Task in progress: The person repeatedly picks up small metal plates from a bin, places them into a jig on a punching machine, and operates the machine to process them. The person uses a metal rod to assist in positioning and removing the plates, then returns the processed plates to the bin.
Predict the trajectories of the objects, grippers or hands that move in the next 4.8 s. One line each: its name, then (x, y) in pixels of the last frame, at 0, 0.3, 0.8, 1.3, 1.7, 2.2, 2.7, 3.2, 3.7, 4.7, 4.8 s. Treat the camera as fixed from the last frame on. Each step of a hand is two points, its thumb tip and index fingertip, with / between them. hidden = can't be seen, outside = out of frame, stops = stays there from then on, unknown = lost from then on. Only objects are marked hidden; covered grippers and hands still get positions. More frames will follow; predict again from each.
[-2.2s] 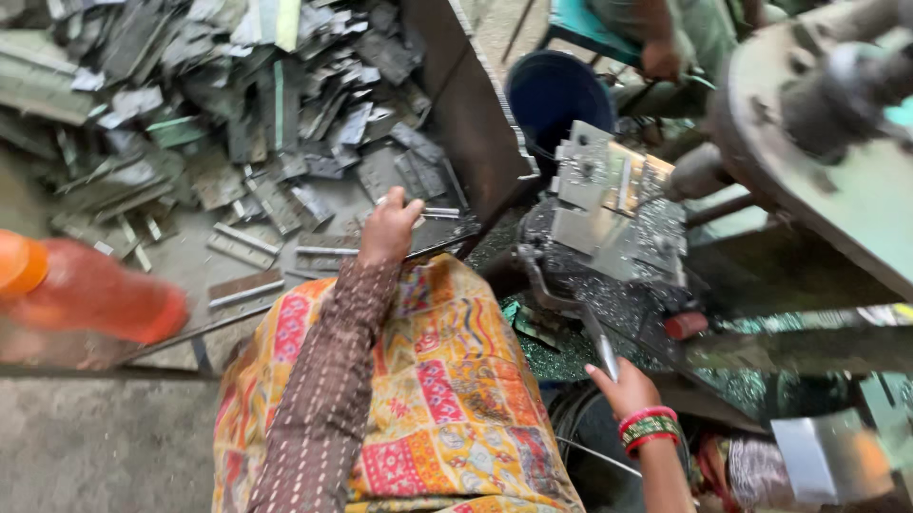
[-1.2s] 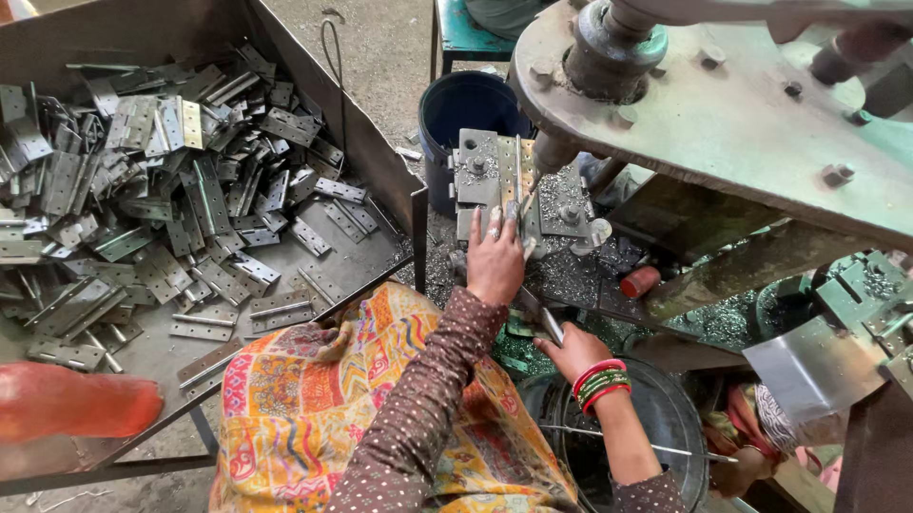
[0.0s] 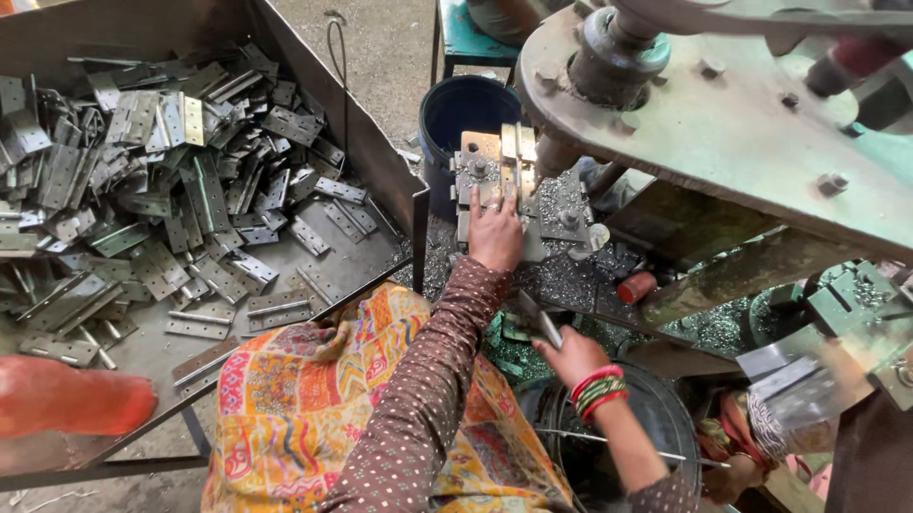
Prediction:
steel hinge: (516, 188) (516, 179) (516, 167) (523, 246) (513, 237) (518, 229) (520, 219) (520, 220) (520, 198) (519, 171) (522, 167)
metal machine lever handle: (548, 328) (536, 345) (535, 343) (549, 326) (544, 324) (542, 326) (544, 327) (534, 344) (535, 341) (543, 346) (543, 340)
left hand: (512, 231)/(508, 236) (511, 231)/(506, 233) (512, 214)/(508, 222) (522, 280)/(520, 263) (513, 243)/(507, 237) (508, 232)/(497, 207) (522, 245)/(512, 230) (525, 246)/(513, 229) (526, 238)/(511, 228) (525, 225)/(518, 230) (522, 233)/(521, 230)
right hand: (538, 346)/(562, 351) (525, 365)/(546, 365) (525, 363)/(544, 365) (535, 341)/(561, 343) (533, 343)/(557, 346) (533, 342)/(556, 348) (535, 343)/(559, 349) (527, 369)/(546, 371) (524, 363)/(541, 363) (534, 362)/(555, 361) (534, 360)/(556, 361)

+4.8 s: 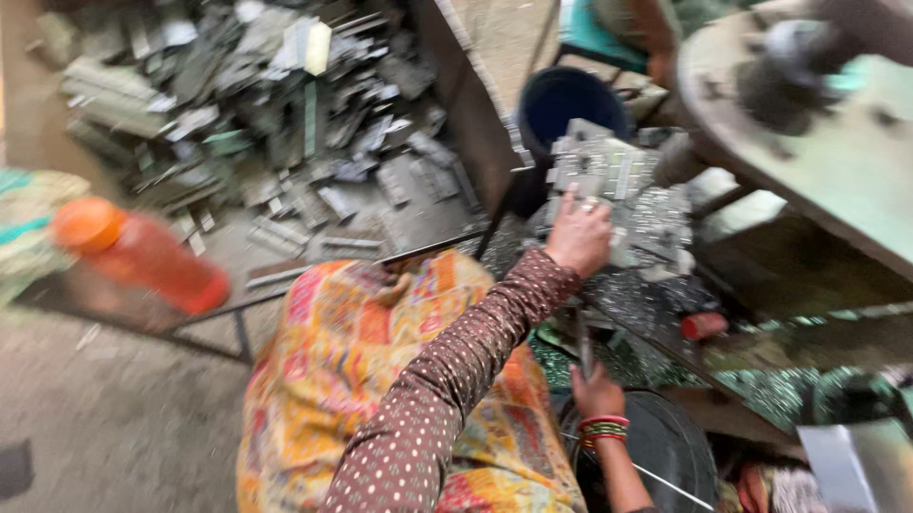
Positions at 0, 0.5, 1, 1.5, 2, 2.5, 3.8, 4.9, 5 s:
steel hinge: (407, 228) (382, 224) (361, 221) (498, 171) (622, 232) (628, 224) (624, 215) (633, 180) (630, 182)
metal machine lever handle: (585, 351) (609, 335) (607, 333) (599, 342) (596, 337) (602, 336) (575, 353) (578, 351) (589, 344)
left hand: (606, 237)/(605, 234) (391, 214)/(380, 192) (384, 208)/(384, 198) (481, 173)/(466, 167) (581, 250)/(575, 218) (596, 260)/(598, 233) (593, 252)/(591, 237) (595, 237)/(591, 234) (593, 234)/(598, 229)
right hand: (571, 367)/(592, 375) (592, 348)/(616, 364) (591, 348)/(615, 359) (585, 357)/(609, 366) (580, 353)/(606, 364) (583, 351)/(610, 364) (563, 367)/(581, 375) (565, 365)/(584, 372) (577, 362)/(598, 369)

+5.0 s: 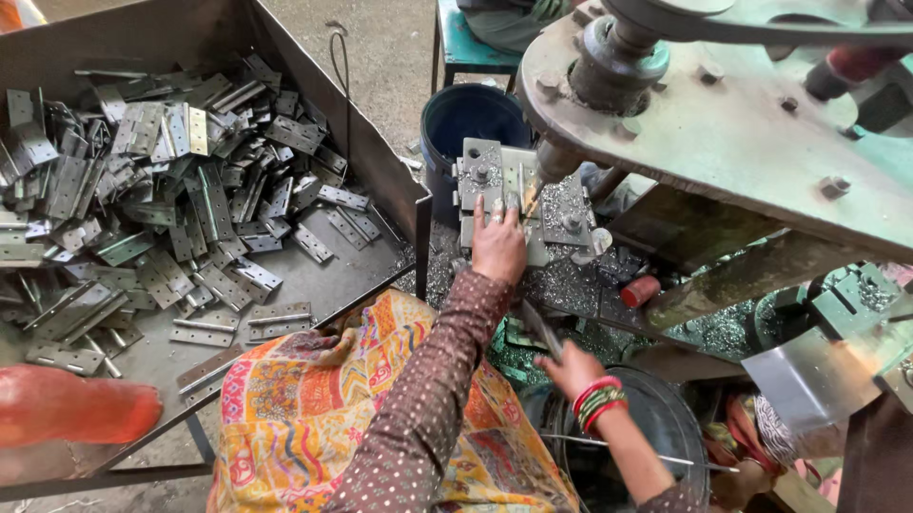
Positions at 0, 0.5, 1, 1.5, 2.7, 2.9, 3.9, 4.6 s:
steel hinge: (521, 185) (518, 173) (528, 245) (526, 220) (522, 223) (521, 215) (518, 180) (520, 167)
left hand: (515, 235)/(519, 229) (512, 221)/(511, 219) (538, 277)/(540, 265) (528, 244)/(508, 217) (524, 246)/(517, 233) (522, 246)/(515, 241) (516, 233)/(509, 237) (494, 254)/(493, 241)

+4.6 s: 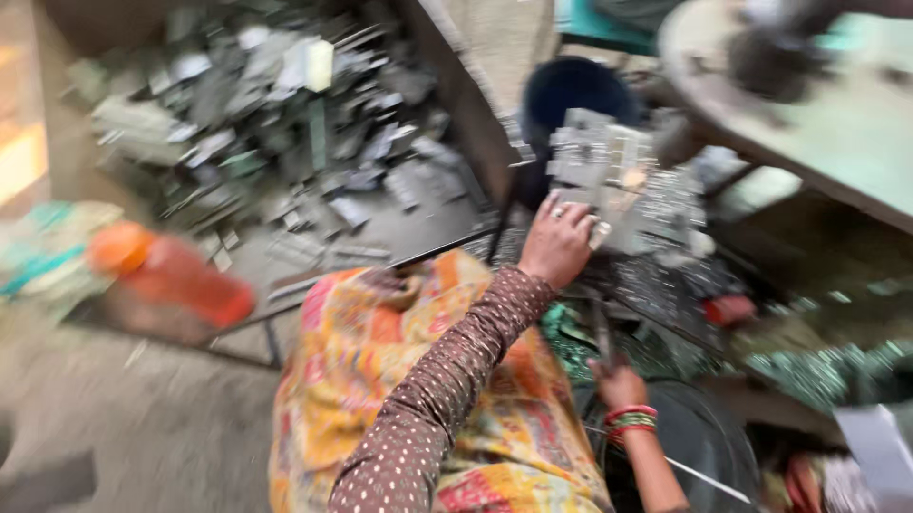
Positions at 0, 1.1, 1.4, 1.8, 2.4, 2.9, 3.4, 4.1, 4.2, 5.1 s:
steel hinge: (359, 252) (429, 224) (431, 225) (423, 215) (378, 223) (441, 204) (629, 220) (628, 200) stops
metal machine lever handle: (603, 342) (631, 330) (626, 329) (625, 330) (627, 322) (614, 333) (624, 327) (611, 341) (611, 337) (604, 343)
left hand: (588, 236)/(590, 223) (405, 221)/(405, 205) (415, 223)/(413, 207) (428, 210)/(437, 197) (384, 218)/(378, 210) (434, 188)/(416, 176) (601, 253)/(591, 226) (619, 230)/(617, 214) (616, 230)/(615, 217) (617, 218)/(616, 210)
right hand: (589, 360)/(608, 363) (613, 345)/(634, 361) (610, 343)/(629, 359) (609, 343)/(629, 359) (611, 338)/(632, 357) (600, 347)/(622, 356) (607, 343)/(632, 351) (601, 353)/(618, 364) stops

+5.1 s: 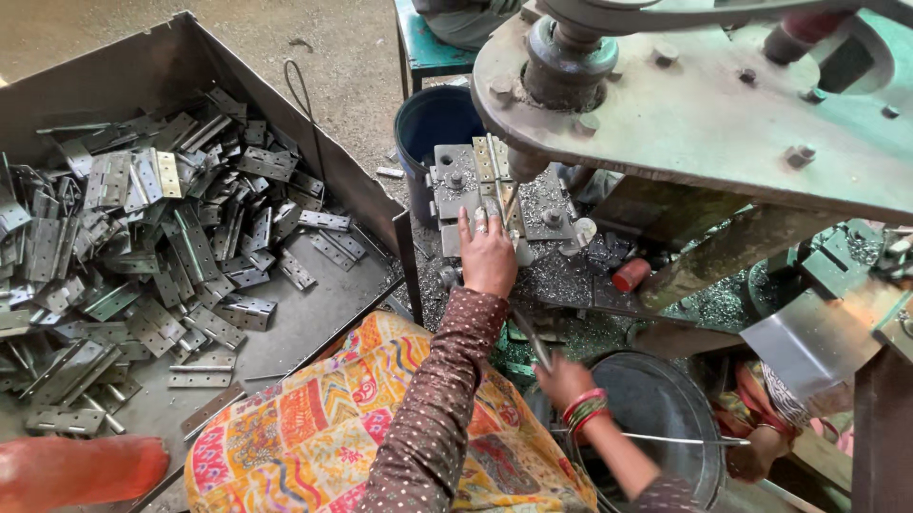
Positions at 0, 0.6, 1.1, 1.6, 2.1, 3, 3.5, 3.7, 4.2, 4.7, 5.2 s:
steel hinge: (501, 211) (495, 194) (494, 176) (503, 227) (509, 220) (501, 220) (500, 208) (499, 209) (494, 202) (493, 174) (497, 174)
metal machine lever handle: (538, 348) (538, 355) (537, 344) (544, 326) (545, 328) (537, 350) (542, 339) (535, 348) (534, 359) (540, 354) (560, 323)
left hand: (501, 235)/(498, 227) (496, 235)/(493, 234) (497, 222)/(493, 229) (510, 273)/(506, 263) (528, 240)/(523, 237) (503, 247)/(495, 228) (503, 237)/(501, 234) (503, 252)/(496, 243) (498, 242)/(492, 239) (502, 227)/(502, 223) (334, 283)/(311, 273)
right hand: (534, 359)/(554, 360) (532, 370)/(549, 366) (534, 361)/(553, 360) (540, 343)/(564, 342) (538, 345)/(560, 344) (533, 363)/(551, 364) (538, 357)/(559, 353) (530, 373)/(548, 368) (531, 374)/(550, 371) (537, 368)/(554, 365) (553, 344)/(577, 341)

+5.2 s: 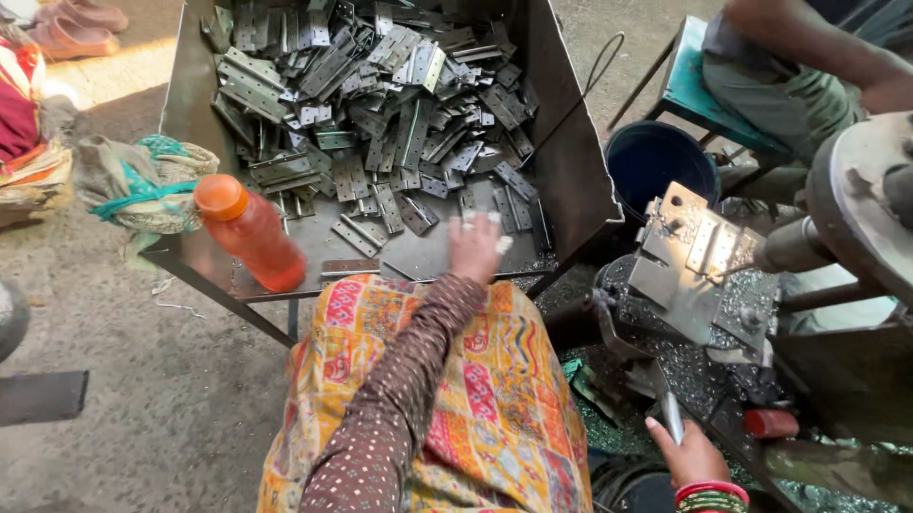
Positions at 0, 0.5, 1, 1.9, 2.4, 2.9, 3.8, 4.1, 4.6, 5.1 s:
steel hinge: (417, 214) (426, 243) (437, 259) (714, 309) (702, 291) (708, 275) (715, 258) (718, 250) (707, 341) (712, 299)
metal machine lever handle: (669, 410) (676, 410) (672, 417) (663, 411) (628, 418) (638, 412) (644, 409) (625, 418) (662, 411) (668, 406)
left hand: (506, 239)/(493, 219) (457, 258)/(447, 252) (440, 244)/(430, 221) (695, 345)/(705, 339) (674, 312)/(681, 295) (685, 303)/(679, 301) (682, 295)/(676, 297) (685, 286)/(676, 288) (677, 360)/(686, 346) (708, 322)/(715, 310)
right hand: (652, 424)/(672, 438) (656, 420)/(678, 434) (656, 430)/(680, 445) (644, 423)/(669, 437) (618, 427)/(630, 439) (625, 422)/(646, 436) (628, 422)/(652, 435) (612, 430)/(631, 437) (643, 420)/(670, 433) (650, 421)/(672, 432)

